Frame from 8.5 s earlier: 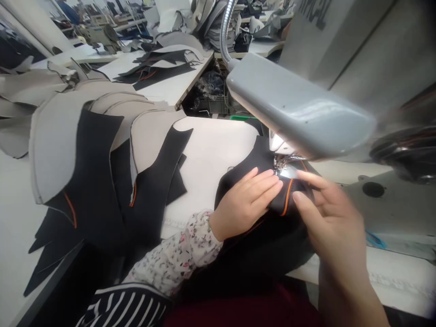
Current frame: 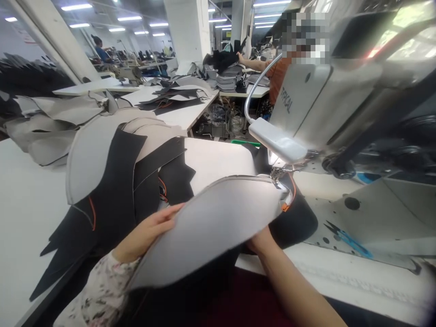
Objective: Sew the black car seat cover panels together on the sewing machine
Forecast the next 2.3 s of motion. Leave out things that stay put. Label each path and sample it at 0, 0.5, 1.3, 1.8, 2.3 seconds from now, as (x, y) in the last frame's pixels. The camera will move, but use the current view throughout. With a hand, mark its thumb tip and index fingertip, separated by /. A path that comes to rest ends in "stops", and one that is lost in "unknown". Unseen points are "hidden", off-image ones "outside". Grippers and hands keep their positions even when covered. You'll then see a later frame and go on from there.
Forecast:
black and grey seat cover panel with orange piping: (208, 238) (246, 233) (268, 217) (270, 216) (263, 217)
left hand: (175, 224)/(181, 206) (230, 197)/(239, 196) (272, 210)/(280, 193) (272, 204)/(279, 191) (273, 199)/(280, 190)

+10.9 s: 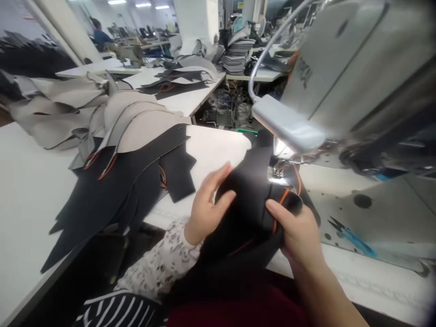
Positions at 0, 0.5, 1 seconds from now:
black and grey seat cover panel with orange piping: (245, 223) (260, 233) (261, 230)
left hand: (238, 202)/(236, 173) (272, 204)/(283, 188) (276, 199)/(284, 185)
right hand: (264, 202)/(261, 197) (283, 195)/(286, 186) (292, 190)/(293, 176)

